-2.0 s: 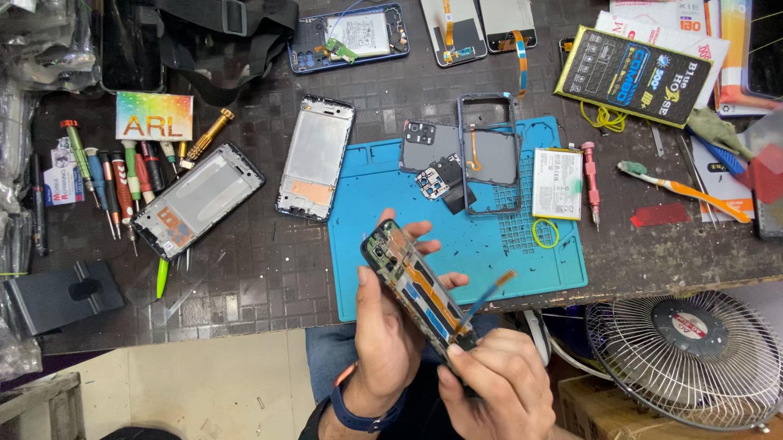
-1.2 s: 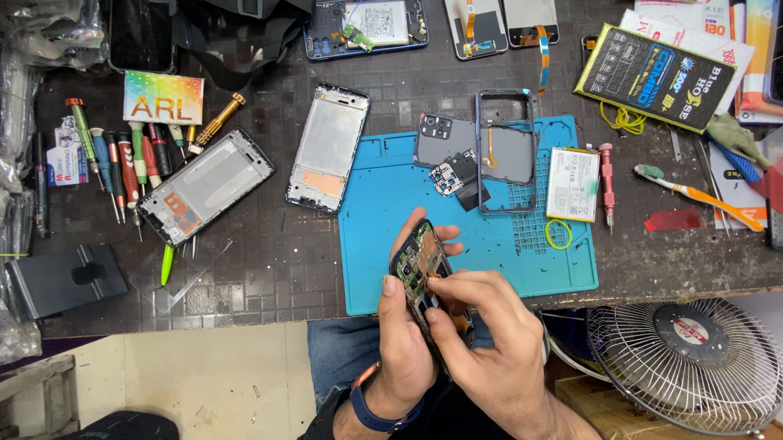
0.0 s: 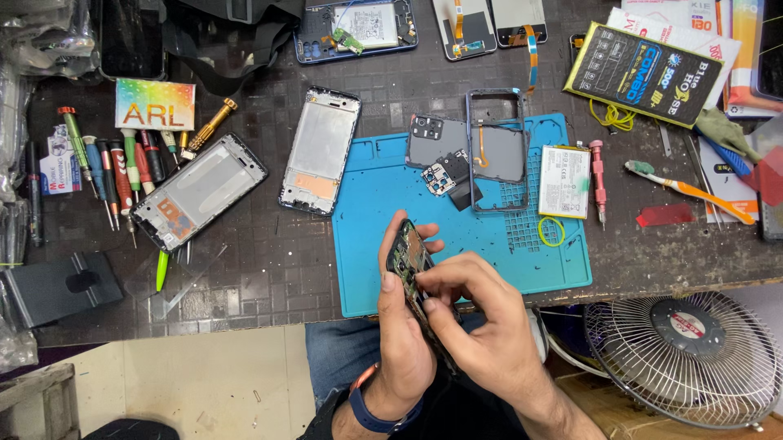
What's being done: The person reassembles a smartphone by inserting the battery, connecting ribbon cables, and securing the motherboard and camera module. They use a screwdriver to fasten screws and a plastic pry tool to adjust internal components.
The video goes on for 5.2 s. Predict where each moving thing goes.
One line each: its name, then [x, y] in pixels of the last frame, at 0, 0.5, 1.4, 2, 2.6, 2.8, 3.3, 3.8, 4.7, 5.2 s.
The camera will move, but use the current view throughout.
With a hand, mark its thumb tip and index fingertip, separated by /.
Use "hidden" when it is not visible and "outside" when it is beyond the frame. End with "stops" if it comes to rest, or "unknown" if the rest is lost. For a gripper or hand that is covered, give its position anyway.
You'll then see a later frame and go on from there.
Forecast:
opened smartphone with exposed motherboard: [421, 293] [417, 288] [418, 286] [419, 284] [414, 275] [414, 277] [419, 283] [415, 281] [415, 275] [418, 274]
silver phone battery: [564, 182] [564, 182] [564, 182] [564, 182] [564, 182] [564, 182] [564, 182] [562, 187] [569, 234] [462, 279]
pink screwdriver: [598, 180] [598, 180] [598, 180] [598, 180] [598, 180] [598, 180] [598, 180] [605, 174] [622, 187] [622, 187]
left hand: [382, 273]/[402, 219] [381, 273]/[398, 218] [380, 268]/[398, 216] [384, 268]/[399, 216] [368, 262]/[401, 211] [373, 262]/[409, 209] [361, 237]/[422, 198] [363, 229]/[425, 199] [363, 226]/[423, 196] [367, 223]/[426, 195]
right hand: [434, 303]/[426, 279] [433, 296]/[435, 266] [433, 295]/[424, 272] [432, 295]/[422, 271] [427, 298]/[419, 270] [433, 299]/[419, 270] [526, 225]/[565, 201] [533, 212]/[598, 194] [569, 246]/[587, 228] [472, 288]/[481, 256]

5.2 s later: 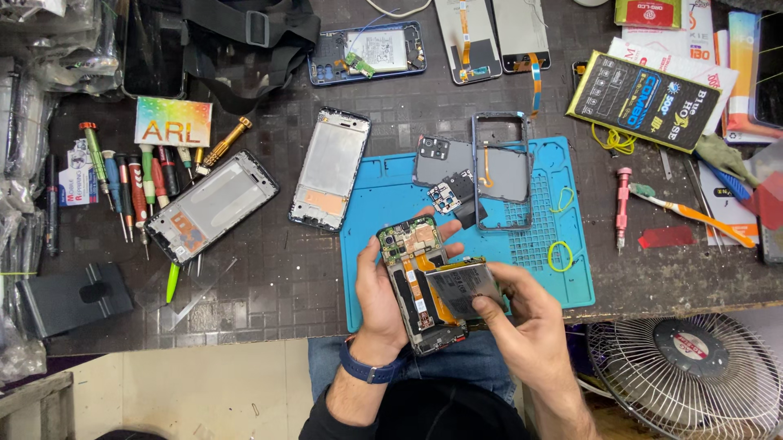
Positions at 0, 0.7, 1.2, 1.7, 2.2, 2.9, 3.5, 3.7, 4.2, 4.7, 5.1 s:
opened smartphone with exposed motherboard: [422, 286] [421, 284] [422, 283] [420, 283] [426, 282] [445, 279] [447, 278] [447, 278] [446, 277] [432, 269] [431, 289]
silver phone battery: [465, 291] [436, 309] [430, 301] [426, 297] [430, 296] [444, 296] [446, 295] [446, 295] [446, 293] [437, 284] [438, 299]
left hand: [373, 235]/[430, 209] [373, 235]/[429, 209] [375, 236]/[431, 210] [397, 267]/[425, 208] [412, 272]/[440, 221] [451, 265]/[465, 253] [452, 266]/[463, 252] [451, 266]/[464, 252] [451, 264]/[460, 252] [433, 256]/[441, 230] [380, 292]/[421, 233]
right hand: [475, 300]/[483, 268] [454, 311]/[454, 288] [454, 298]/[456, 272] [451, 297]/[456, 275] [450, 293]/[463, 271] [473, 249]/[471, 233] [468, 250]/[469, 232] [468, 250]/[470, 233] [470, 247]/[470, 231] [450, 283]/[481, 236] [454, 342]/[453, 295]

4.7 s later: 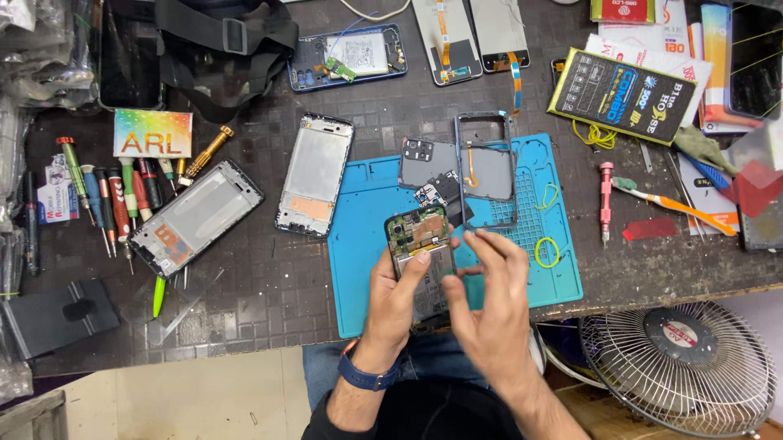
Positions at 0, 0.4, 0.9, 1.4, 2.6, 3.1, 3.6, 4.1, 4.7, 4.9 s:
opened smartphone with exposed motherboard: [423, 266] [422, 288] [434, 366] [433, 342] [417, 271] stops
silver phone battery: [428, 282] [429, 298] [455, 380] [447, 351] hidden hidden hidden hidden hidden hidden
left hand: [424, 254]/[432, 226] [369, 294]/[411, 231] [405, 297]/[421, 327] [416, 312]/[421, 311] [399, 237]/[420, 238] stops
right hand: [442, 281]/[472, 232] [448, 340]/[445, 294] [462, 418]/[468, 377] [461, 370]/[467, 348] [440, 272]/[438, 267] stops

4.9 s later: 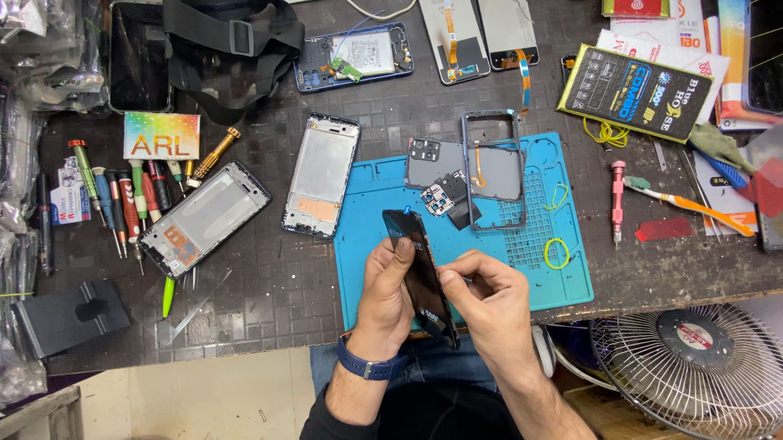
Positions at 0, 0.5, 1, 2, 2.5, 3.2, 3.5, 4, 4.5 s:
opened smartphone with exposed motherboard: [422, 277] [423, 278] [422, 278] [423, 278] [424, 277] [424, 278] [424, 278] [425, 270] [460, 356]
left hand: [405, 241]/[422, 244] [404, 241]/[422, 242] [405, 240]/[424, 240] [405, 239]/[425, 240] [405, 239]/[424, 241] [405, 239]/[423, 239] [405, 241]/[425, 240] [404, 247]/[417, 245] [445, 363]/[430, 337]
right hand: [443, 275]/[441, 275] [443, 274]/[441, 274] [444, 273]/[442, 274] [445, 272]/[442, 275] [445, 273]/[442, 274] [445, 274]/[443, 275] [444, 274]/[441, 276] [432, 296]/[446, 272] [486, 356]/[495, 350]

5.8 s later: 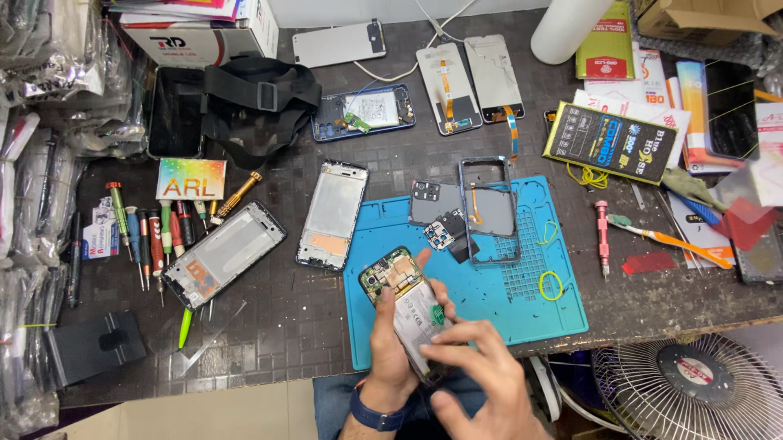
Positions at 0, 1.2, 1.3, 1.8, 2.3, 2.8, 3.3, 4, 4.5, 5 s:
opened smartphone with exposed motherboard: [410, 315] [414, 314] [415, 313] [417, 310] [415, 309] [413, 314] [408, 309] [401, 307] [396, 295] [399, 294]
silver phone battery: [418, 325] [419, 323] [421, 322] [421, 317] [419, 317] [423, 323] [422, 317] [411, 308] hidden hidden
blue phone frame: [489, 210] [489, 210] [489, 210] [498, 213] [499, 214] [435, 292] [427, 302] [428, 294] [419, 274] [414, 280]
motherboard cover with black flap: [450, 233] [493, 234] [516, 251] [527, 256] [539, 261] [550, 266] stops
left hand: [381, 283]/[424, 250] [365, 278]/[435, 262] [366, 275]/[436, 260] [367, 272]/[436, 257] [363, 275]/[432, 259] [399, 311]/[418, 254] [417, 323]/[413, 260] [408, 327]/[413, 258] [335, 292]/[412, 251] [346, 284]/[415, 251]
right hand: [443, 378]/[436, 342] [509, 222]/[510, 216] [539, 224]/[537, 219] [477, 266]/[500, 252] [503, 257]/[516, 255] [478, 343]/[486, 331] [449, 345]/[464, 306] [426, 331]/[421, 307] [402, 304]/[407, 294] [401, 307]/[404, 291]

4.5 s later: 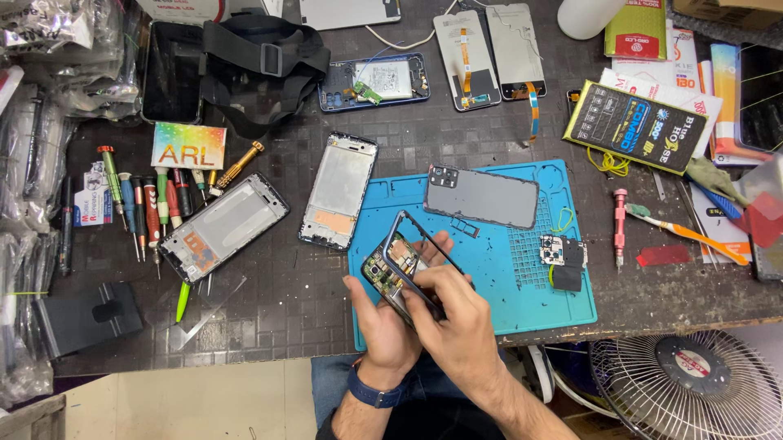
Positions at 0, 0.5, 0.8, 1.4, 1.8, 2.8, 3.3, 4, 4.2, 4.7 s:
opened smartphone with exposed motherboard: [404, 284] [406, 283] [406, 284] [411, 283] [411, 285] [402, 291] [410, 303] [425, 310] [431, 315] [431, 315]
silver phone battery: hidden hidden hidden hidden hidden [409, 304] [417, 312] [430, 322] stops
blue phone frame: [426, 262] [418, 268] [417, 269] [418, 266] [418, 271] [385, 289] [405, 296] [424, 308] stops
motherboard cover with black flap: [564, 259] [564, 259] [564, 259] [564, 259] [564, 259] [564, 259] [563, 260] [548, 238] [483, 200] [409, 240]
left hand: [340, 278]/[421, 238] [351, 270]/[425, 238] [353, 272]/[423, 241] [359, 271]/[419, 237] [364, 268]/[436, 241] [325, 278]/[397, 240] [339, 269]/[420, 255] [372, 284]/[444, 261] [379, 287]/[457, 273] [379, 287]/[459, 270]
right hand: [410, 293]/[415, 283] [409, 296]/[413, 280] [409, 298]/[412, 282] [411, 302]/[411, 285] [413, 302]/[408, 283] [386, 311]/[394, 275] [559, 269]/[582, 242] [567, 240]/[586, 219] [503, 198]/[514, 181] [423, 228]/[421, 220]

